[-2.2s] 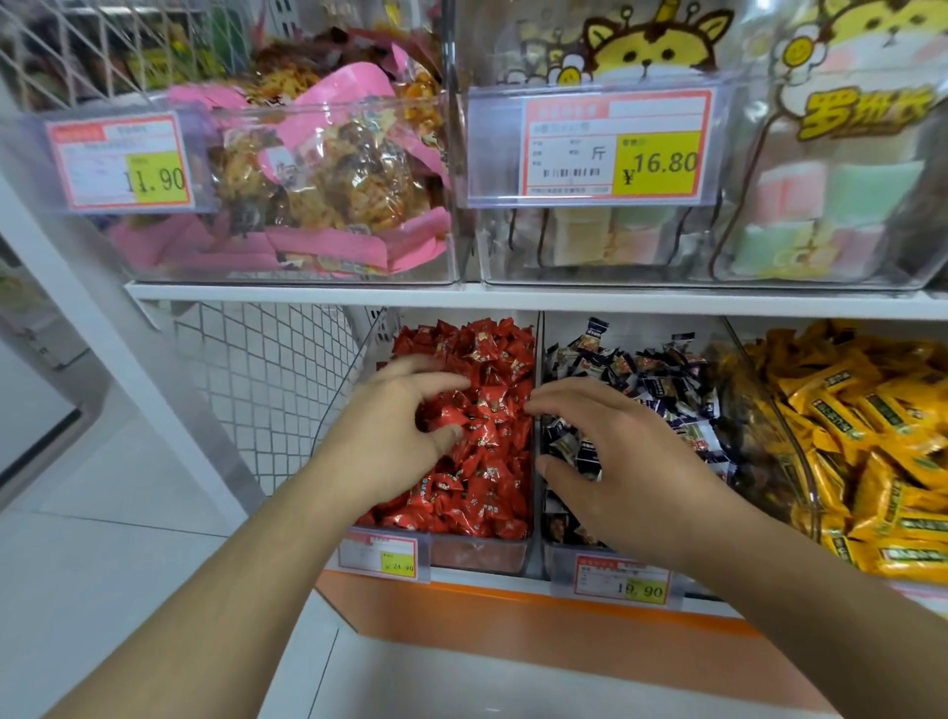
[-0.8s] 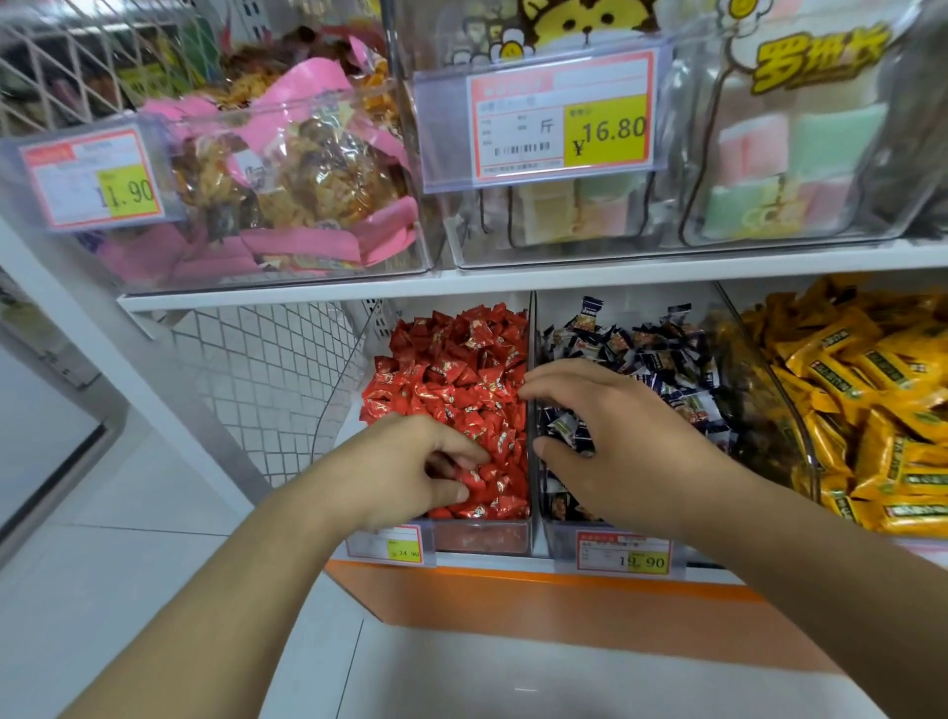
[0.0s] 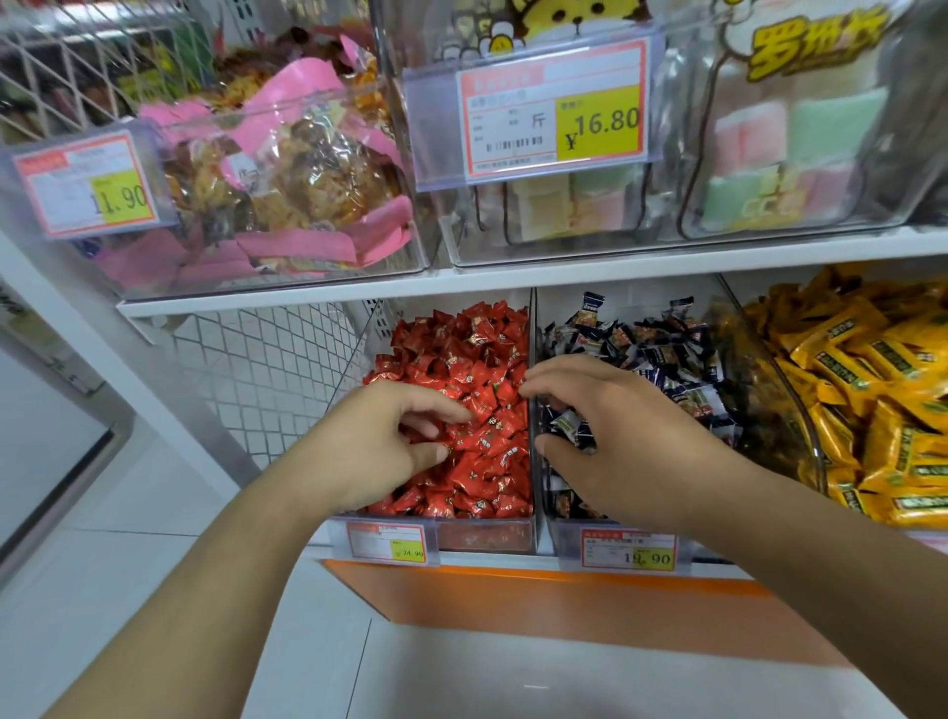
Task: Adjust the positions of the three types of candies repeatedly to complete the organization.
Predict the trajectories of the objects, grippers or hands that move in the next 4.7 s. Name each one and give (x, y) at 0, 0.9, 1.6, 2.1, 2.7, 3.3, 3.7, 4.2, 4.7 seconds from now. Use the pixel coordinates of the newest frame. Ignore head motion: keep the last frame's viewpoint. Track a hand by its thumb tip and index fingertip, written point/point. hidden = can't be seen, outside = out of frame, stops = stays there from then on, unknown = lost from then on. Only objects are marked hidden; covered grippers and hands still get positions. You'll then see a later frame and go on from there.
left hand: (446, 449)/(475, 412) (448, 459)/(504, 390) (486, 480)/(498, 455) (458, 415)/(464, 405) (522, 482)/(523, 446) (469, 437)/(475, 409) (468, 412)/(480, 382) (502, 371)/(486, 312) (485, 431)/(477, 400)

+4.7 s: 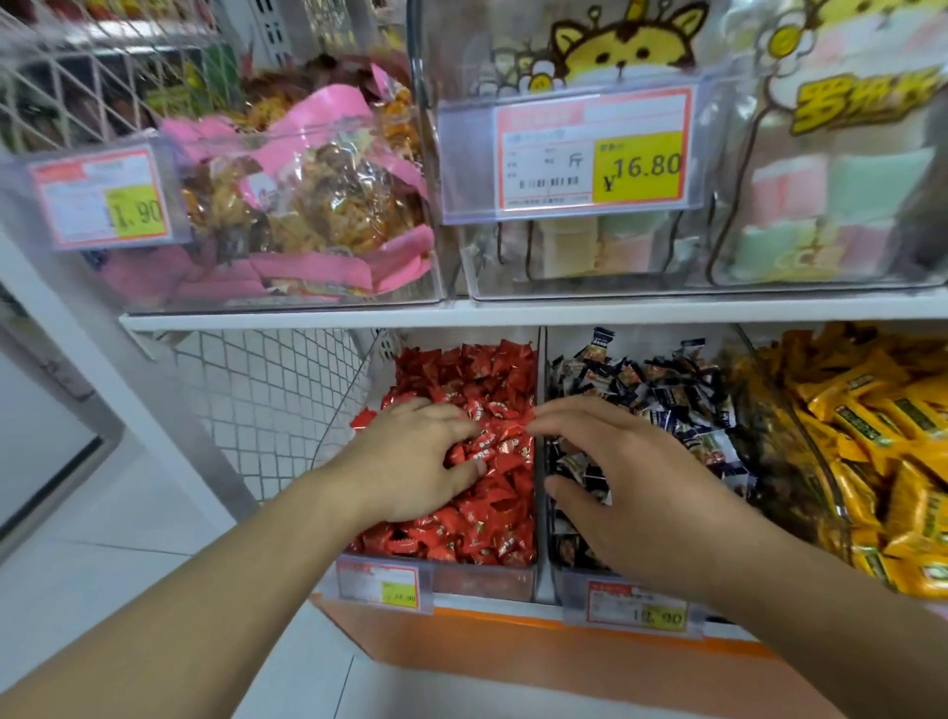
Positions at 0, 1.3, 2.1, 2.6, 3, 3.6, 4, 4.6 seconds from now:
red wrapped candies: (468, 452) (459, 464) (457, 460) (457, 459) (439, 457) (444, 458) (438, 458) (459, 449)
left hand: (489, 465)/(481, 432) (504, 436)/(506, 413) (490, 453)/(494, 428) (478, 462)/(492, 436) (466, 463)/(481, 438) (454, 457)/(471, 428) (450, 443)/(460, 379) (488, 510)/(500, 430)
right hand: (545, 476)/(518, 421) (559, 470)/(522, 423) (559, 474)/(522, 423) (558, 472)/(519, 419) (560, 468)/(512, 399) (556, 497)/(482, 456) (551, 488)/(487, 460) (566, 496)/(512, 482)

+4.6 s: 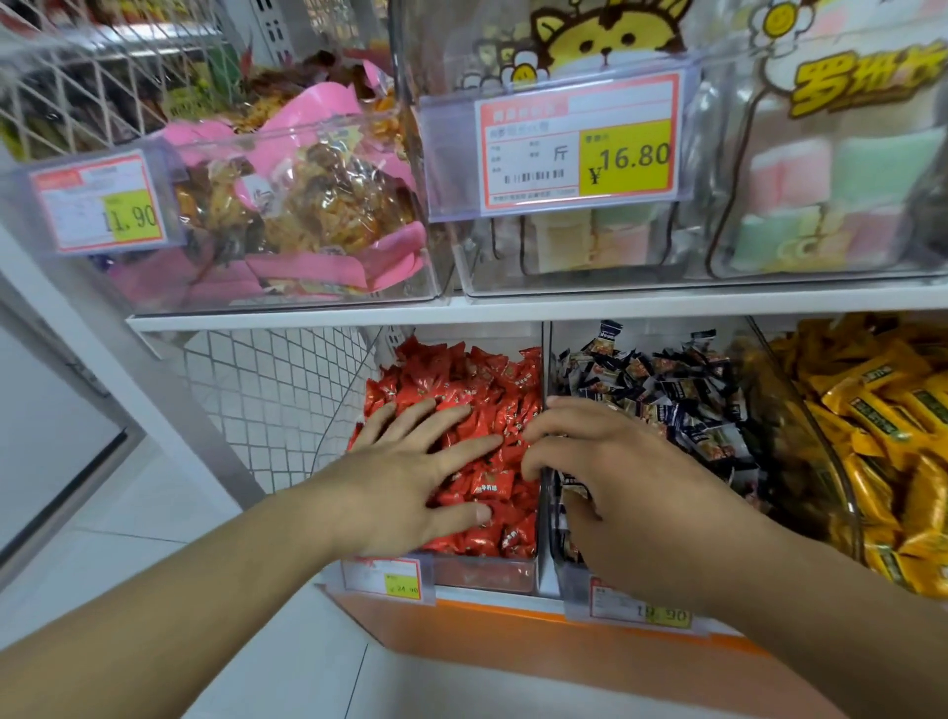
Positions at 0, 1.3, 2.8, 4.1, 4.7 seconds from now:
red wrapped candies: (462, 445) (459, 450) (458, 446) (460, 445) (401, 445)
left hand: (491, 505)/(503, 426) (504, 467)/(508, 426) (515, 458)/(525, 419) (489, 462)/(520, 395) (338, 443)/(339, 402)
right hand: (568, 493)/(513, 478) (576, 489)/(524, 482) (575, 496)/(520, 484) (569, 492)/(518, 479) (421, 487)/(396, 416)

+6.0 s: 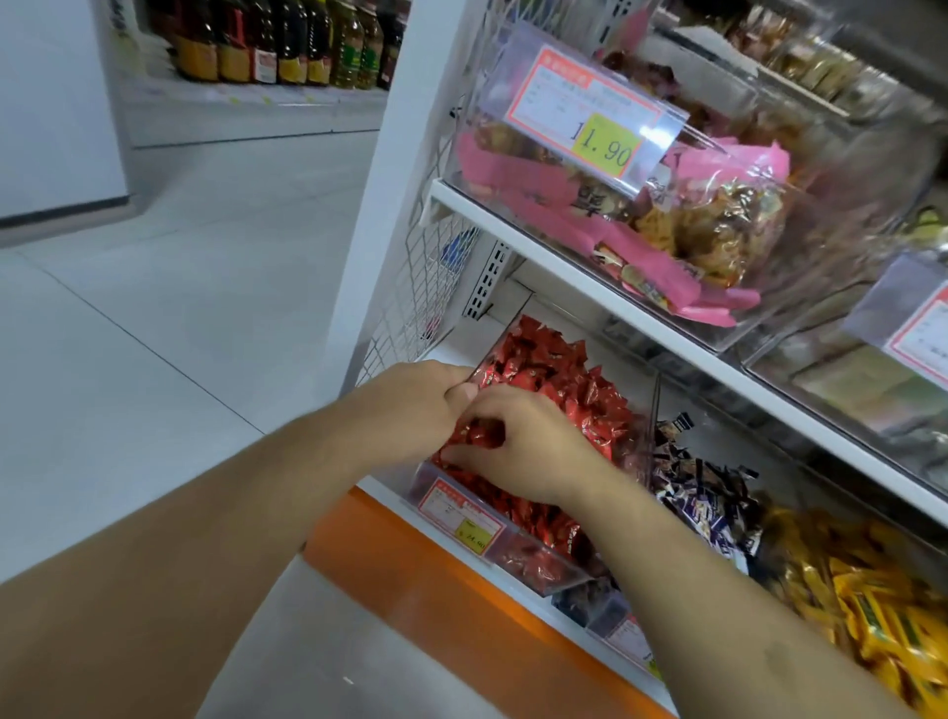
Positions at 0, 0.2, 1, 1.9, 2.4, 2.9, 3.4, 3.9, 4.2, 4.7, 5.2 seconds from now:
red wrapped candies: (545, 418) (541, 418) (525, 434) (525, 397) stops
navy and white wrapped candies: (699, 504) (699, 504) (699, 504) (674, 525) (649, 534) (663, 535) (676, 519) (656, 533) (659, 533) (670, 525) (656, 527)
left hand: (475, 381)/(483, 393) (473, 377)/(492, 387) (475, 380)/(480, 393) (689, 519)/(709, 452) (671, 514)/(694, 478) (664, 515)/(684, 485) (661, 515)/(685, 482) (661, 517)/(686, 490) (660, 516)/(683, 493) (661, 517)/(684, 484) (663, 517)/(688, 486)
right hand: (444, 452)/(445, 426) (454, 466)/(463, 448) (534, 450)/(531, 442) (673, 582)/(695, 472) (643, 543)/(649, 481) (694, 494)/(706, 477) (617, 570)/(613, 519) (670, 560)/(677, 526) (703, 538)/(709, 496) (630, 578)/(620, 526) (687, 572)/(673, 542)

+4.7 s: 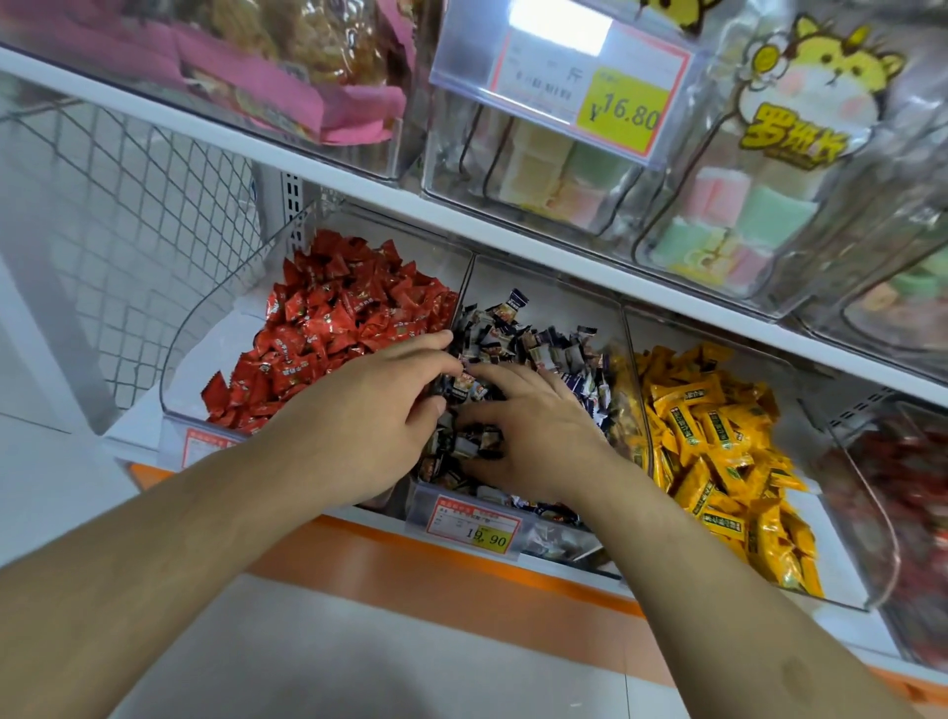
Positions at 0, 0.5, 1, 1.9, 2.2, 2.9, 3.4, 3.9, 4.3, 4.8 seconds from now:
navy and white wrapped candies: (515, 403) (506, 410) (508, 413) (505, 411) (523, 415) (563, 413) (579, 430) (561, 413) (557, 425) (565, 416)
left hand: (446, 393)/(471, 354) (444, 392)/(471, 354) (445, 393)/(471, 357) (443, 394)/(468, 363) (441, 400)/(473, 360) (573, 476)/(576, 444) (573, 447)/(572, 415) (559, 497)/(583, 469) (518, 455)/(542, 445) (565, 518)/(591, 499)
right hand: (456, 465)/(445, 418) (518, 441)/(504, 418) (505, 428)/(489, 370) (513, 436)/(495, 429) (568, 438)/(541, 387) (648, 465)/(645, 390) (641, 468)/(640, 396) (643, 471)/(640, 399) (641, 475)/(638, 402) (638, 465)/(638, 397)

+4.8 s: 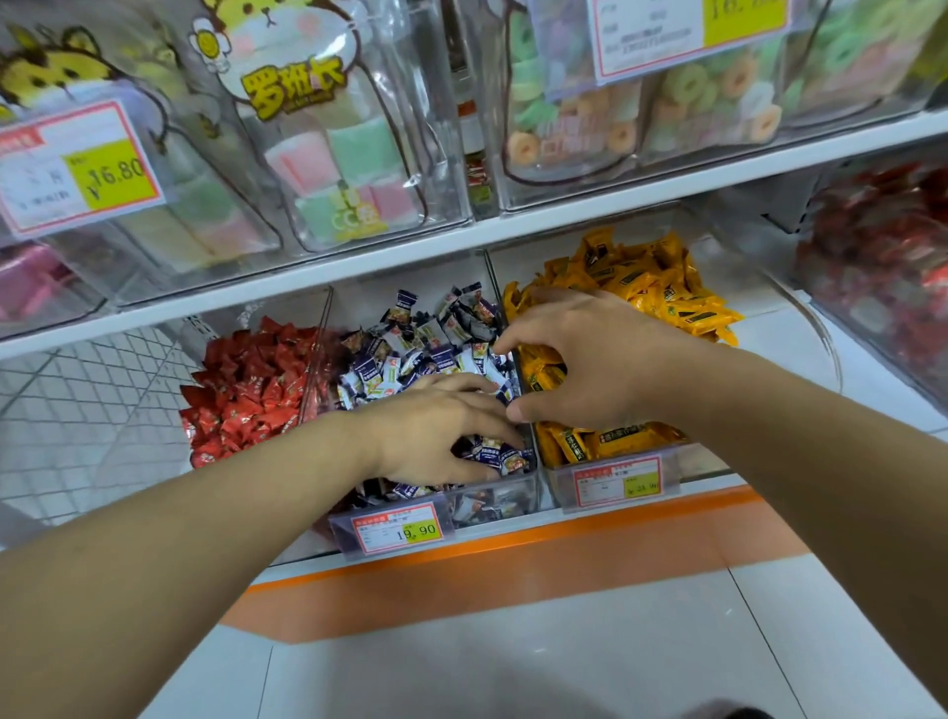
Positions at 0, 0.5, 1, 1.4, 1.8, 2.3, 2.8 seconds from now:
navy and white wrapped candies: (430, 391) (426, 394) (433, 395) (435, 394) (406, 384) stops
yellow wrapped candies: (616, 329) (616, 329) (616, 329) (616, 329) (606, 347) (620, 348) (622, 344)
left hand: (496, 475)/(523, 444) (450, 469)/(467, 454) (422, 470)/(442, 454) (424, 478)/(448, 460) (564, 376)/(536, 298) (559, 379)/(549, 318) (561, 380)/(547, 311)
right hand: (499, 403)/(487, 337) (496, 405)/(487, 337) (501, 403)/(490, 339) (501, 405)/(478, 339) (603, 403)/(577, 295) (610, 328)/(609, 272) (631, 335)/(632, 232)

